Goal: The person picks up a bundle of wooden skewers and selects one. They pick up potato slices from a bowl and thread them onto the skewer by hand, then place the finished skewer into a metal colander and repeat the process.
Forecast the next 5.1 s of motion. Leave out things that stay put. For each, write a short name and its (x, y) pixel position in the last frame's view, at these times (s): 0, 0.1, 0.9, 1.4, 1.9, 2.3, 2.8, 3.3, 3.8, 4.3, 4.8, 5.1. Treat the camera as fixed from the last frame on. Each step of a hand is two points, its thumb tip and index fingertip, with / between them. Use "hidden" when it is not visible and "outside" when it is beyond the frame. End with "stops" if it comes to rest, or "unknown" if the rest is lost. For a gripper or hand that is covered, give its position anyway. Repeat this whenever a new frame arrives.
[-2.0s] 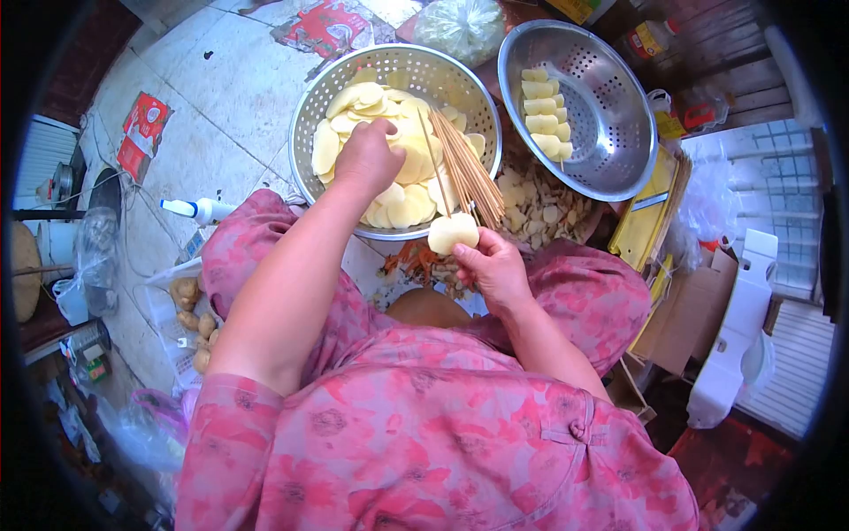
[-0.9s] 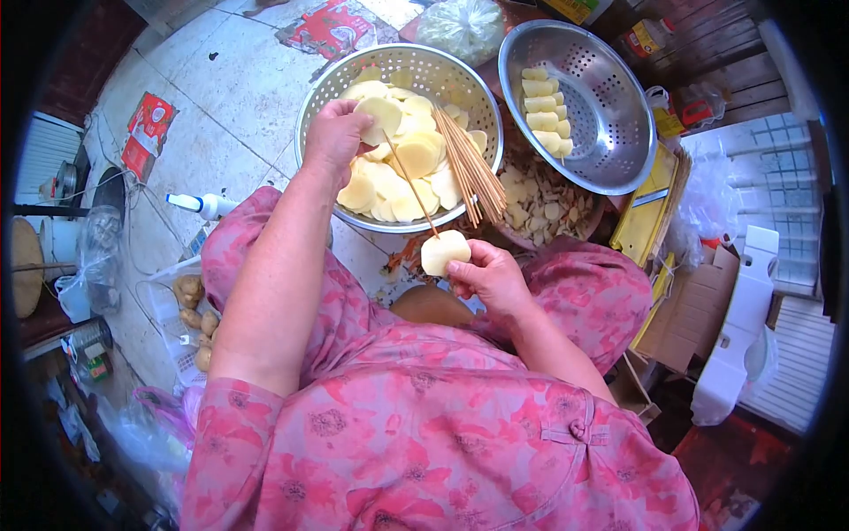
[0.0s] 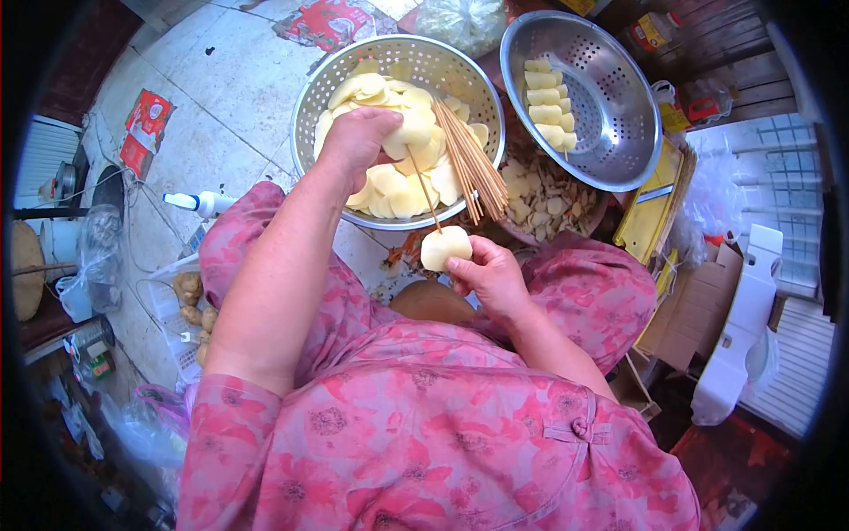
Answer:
wooden skewer with potato slices: (435, 220) (438, 216) (452, 199) (437, 214) (433, 219) (437, 217) (437, 217) (442, 212) (464, 210) (472, 218) stops
potato slice: (409, 133) (419, 146) (452, 195) (438, 213) (434, 219) (438, 217) (438, 217) (443, 213) (465, 210) (474, 218) stops
potato slice: hidden hidden hidden (387, 126) (379, 115) (399, 135) (410, 150) (428, 178) (453, 176) (460, 182) stops
left hand: (396, 117)/(398, 118) (409, 128)/(411, 131) (412, 153)/(403, 134) (385, 123)/(385, 115) (375, 110)/(375, 102) (389, 119)/(393, 115) (400, 129)/(406, 131) (423, 160)/(425, 167) (385, 175)/(379, 156) (344, 164)/(350, 143) (350, 183)/(350, 166) (383, 185)/(391, 168)
right hand: (448, 261)/(445, 252) (450, 256)/(448, 247) (462, 240)/(460, 235) (454, 257)/(451, 249) (453, 264)/(450, 256) (456, 262)/(452, 254) (452, 263)/(450, 254) (457, 259)/(454, 250) (477, 258)/(474, 253) (485, 268)/(481, 261) stops

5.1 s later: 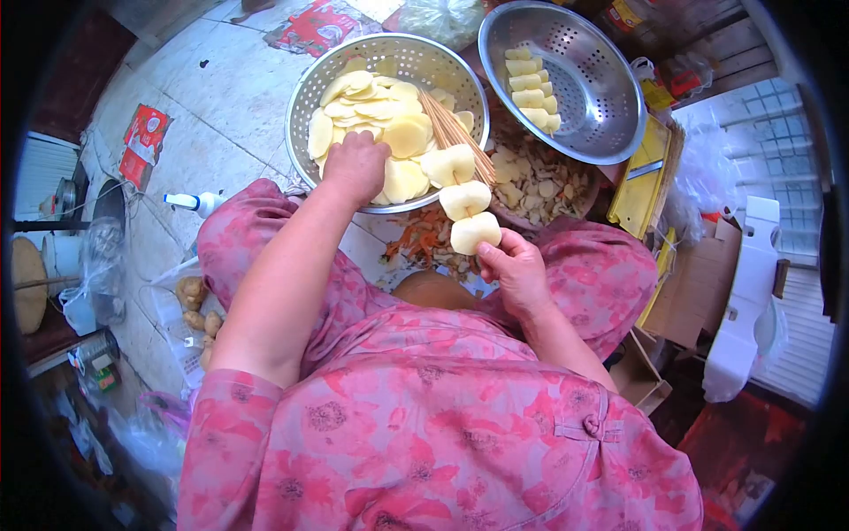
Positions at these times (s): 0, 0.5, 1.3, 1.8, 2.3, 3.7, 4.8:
wooden skewer with potato slices: (463, 199) (450, 208) (430, 217) (431, 216) (430, 217) (455, 196) (424, 218)
potato slice: (464, 199) (451, 208) (433, 220) (434, 218) (433, 221) (456, 196) (427, 219)
potato slice: (448, 165) (436, 176) (411, 189) (413, 189) (413, 190) (441, 164) (405, 190)
potato slice: hidden hidden (371, 125) (384, 140) (391, 148) hidden hidden
left hand: (374, 171)/(381, 155) (377, 165)/(382, 159) (368, 121)/(365, 110) (379, 132)/(380, 125) (384, 136)/(385, 137) (351, 141)/(347, 131) (353, 119)/(351, 113)
right hand: (481, 245)/(477, 238) (472, 253)/(468, 246) (458, 262)/(454, 258) (458, 259)/(455, 255) (455, 265)/(453, 260) (470, 243)/(467, 237) (453, 262)/(450, 257)

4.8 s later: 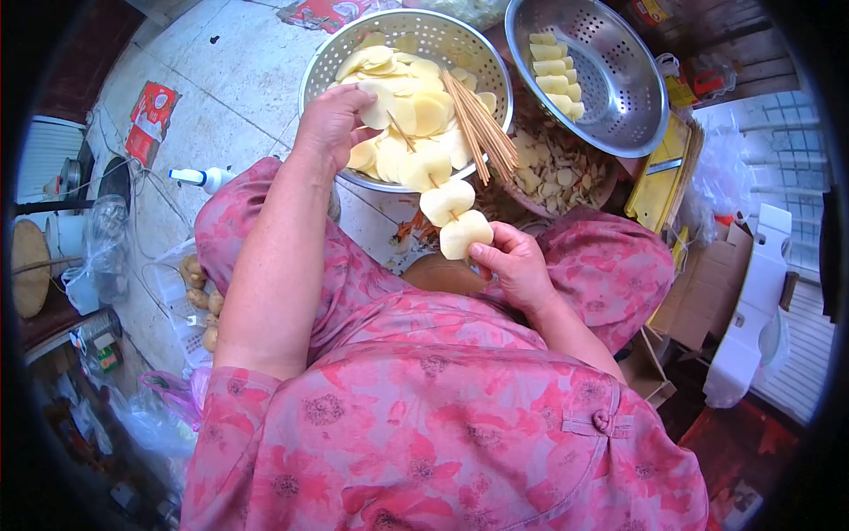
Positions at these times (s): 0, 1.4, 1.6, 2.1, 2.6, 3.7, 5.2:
wooden skewer with potato slices: (444, 199) (444, 187) (444, 188) (469, 170) (462, 176) (439, 174) (462, 166)
potato slice: (447, 200) (450, 199) (451, 200) (474, 180) (469, 188) (453, 202) (470, 184)
potato slice: (426, 169) (433, 166) (433, 167) (461, 146) (455, 154) (435, 168) (462, 156)
potato slice: (375, 106) (418, 136) (420, 140) (449, 120) (439, 127) (420, 138) (454, 129)
potato slice: hidden hidden hidden hidden (402, 109) (405, 103) (450, 105)
left hand: (373, 92)/(371, 86) (412, 119)/(411, 126) (416, 123)/(414, 131) (386, 97)/(380, 99) (398, 109)/(391, 102) (400, 90)/(401, 86) (456, 141)/(457, 136)
right hand: (473, 247)/(470, 242) (469, 245)/(468, 241) (469, 245)/(468, 241) (486, 229)/(482, 222) (489, 235)/(486, 228) (473, 249)/(472, 241) (479, 233)/(477, 225)

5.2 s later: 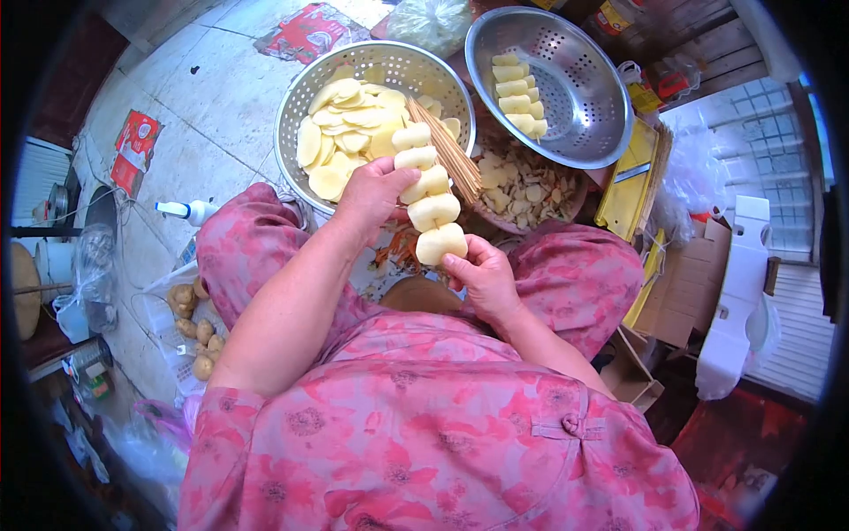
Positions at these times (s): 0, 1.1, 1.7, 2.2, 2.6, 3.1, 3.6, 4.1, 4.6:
wooden skewer with potato slices: (427, 192) (558, 82) (552, 99) stops
wooden skewer with potato slices: hidden hidden hidden hidden hidden (437, 159) (409, 196) (413, 202) (413, 205)
potato slice: (434, 210) (562, 87) hidden hidden hidden hidden hidden hidden hidden
potato slice: (424, 183) (555, 69) hidden hidden hidden hidden hidden hidden hidden
potato slice: (417, 158) (549, 56) hidden hidden hidden hidden hidden hidden hidden
potato slice: (411, 135) (546, 44) hidden hidden hidden hidden hidden hidden hidden
potato slice: hidden hidden hidden hidden hidden hidden (366, 128) (377, 140) (379, 142)
left hand: (418, 170)/(420, 164) (392, 63)/(391, 57) (411, 77)/(413, 73) (378, 95)/(376, 87) (376, 146)/(372, 128) (383, 149)/(376, 139) (364, 127)/(363, 116) (370, 135)/(372, 128) (372, 126)/(373, 126)
right hand: (445, 255)/(444, 248) (569, 115)/(568, 117) (569, 134)/(569, 134) (459, 147)/(464, 146) (451, 170)/(461, 170) (451, 211)/(458, 219) (443, 252)/(445, 257) stops

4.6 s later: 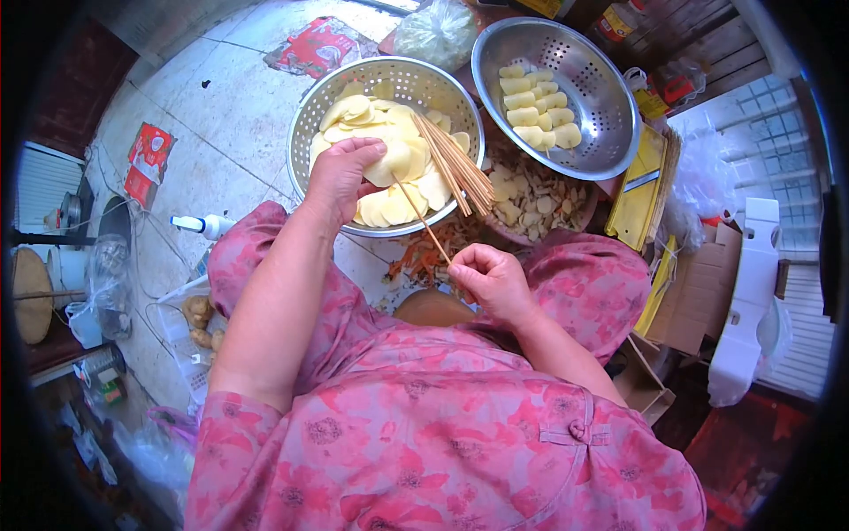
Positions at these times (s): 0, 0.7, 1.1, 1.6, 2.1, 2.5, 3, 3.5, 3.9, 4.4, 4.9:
wooden skewer with potato slices: (423, 222) (428, 203) (451, 208) (453, 212) (426, 234) (430, 234) (433, 233) (441, 210) (450, 203) (450, 211) (426, 234)
potato slice: (389, 161) (429, 206) (458, 228) (463, 235) (444, 258) (447, 257) (448, 256) (452, 234) (461, 231) (462, 237) (444, 261)
potato slice: hidden hidden hidden hidden (359, 140) (374, 141) (385, 149) (441, 205) (451, 201) (451, 208) (428, 235)
potato slice: hidden hidden hidden hidden hidden hidden hidden hidden hidden (379, 180) (364, 154)
left hand: (382, 145)/(383, 145) (422, 186)/(420, 188) (421, 161)/(416, 154) (402, 164)/(397, 158) (354, 133)/(356, 123) (374, 145)/(375, 134) (375, 136)/(379, 131) (437, 194)/(433, 197) (404, 154)/(396, 136) (381, 182)/(375, 173) (362, 148)/(362, 139)
right hand: (453, 269)/(454, 274) (452, 255)/(453, 247) (464, 239)/(461, 235) (470, 247)/(466, 243) (452, 270)/(449, 265) (454, 267)/(451, 262) (454, 266)/(451, 261) (459, 244)/(456, 242) (467, 240)/(465, 237) (469, 248)/(466, 245) (450, 273)/(447, 268)

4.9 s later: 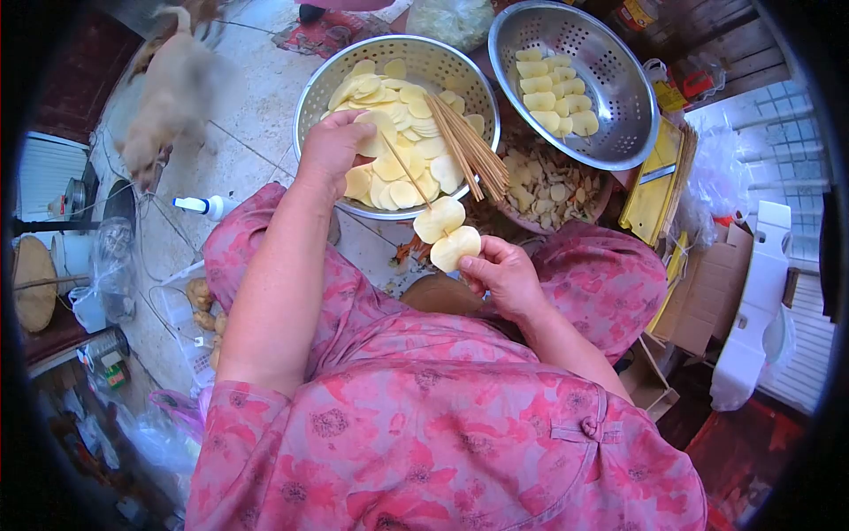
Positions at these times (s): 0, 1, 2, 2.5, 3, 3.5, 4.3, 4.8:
wooden skewer with potato slices: (438, 218) (438, 218) (450, 204) (465, 200) (456, 206) (444, 210) (438, 215) (441, 217)
potato slice: (455, 247) (455, 247) (462, 232) (475, 229) (468, 235) (459, 239) stops
potato slice: (439, 219) (439, 220) (451, 203) (466, 199) (456, 206) (446, 210) (438, 215) (442, 217)
potato slice: (374, 133) (392, 144) (435, 177) (453, 171) (443, 179) (432, 184) (420, 190) (424, 191)
potato slice: hidden hidden hidden hidden hidden hidden (375, 120) (392, 133)
left hand: (371, 127)/(372, 118) (380, 127)/(388, 127) (410, 147)/(410, 148) (390, 163)/(395, 149) (389, 157)/(390, 154) (378, 133)/(377, 128) (368, 105)/(373, 101) (380, 118)/(386, 116)
right hand: (461, 259)/(459, 254) (463, 260)/(458, 253) (469, 244)/(466, 239) (479, 240)/(475, 234) (473, 248)/(471, 243) (467, 253)/(463, 248) stops

